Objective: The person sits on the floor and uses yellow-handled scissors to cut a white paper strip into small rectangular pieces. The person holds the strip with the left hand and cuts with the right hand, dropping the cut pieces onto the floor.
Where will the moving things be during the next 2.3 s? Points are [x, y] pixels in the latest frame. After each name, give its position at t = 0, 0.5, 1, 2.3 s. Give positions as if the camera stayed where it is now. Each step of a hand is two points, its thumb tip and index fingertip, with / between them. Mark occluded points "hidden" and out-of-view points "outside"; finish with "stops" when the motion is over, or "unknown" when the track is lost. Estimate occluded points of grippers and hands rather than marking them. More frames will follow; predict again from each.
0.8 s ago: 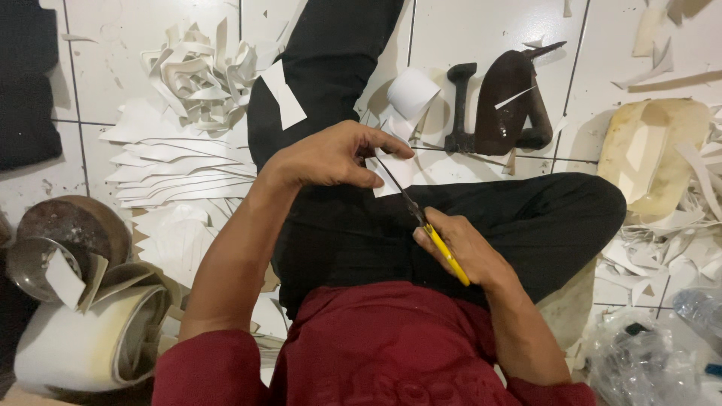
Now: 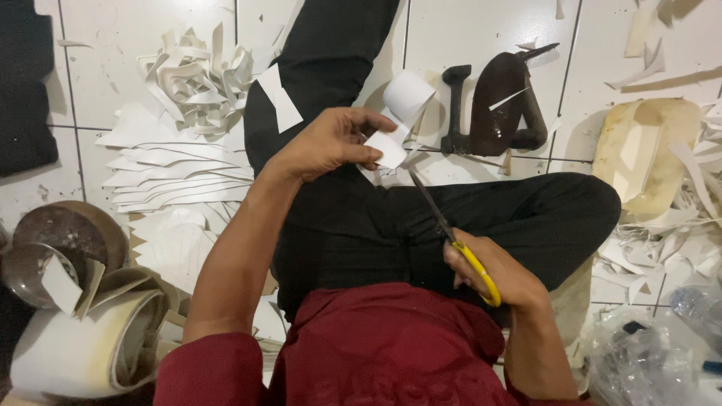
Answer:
yellow-handled scissors: [453, 239] [444, 230] [427, 226] [424, 225]
right hand: [442, 252]/[446, 264] [433, 242]/[438, 252] [414, 234]/[416, 239] [410, 231]/[419, 246]

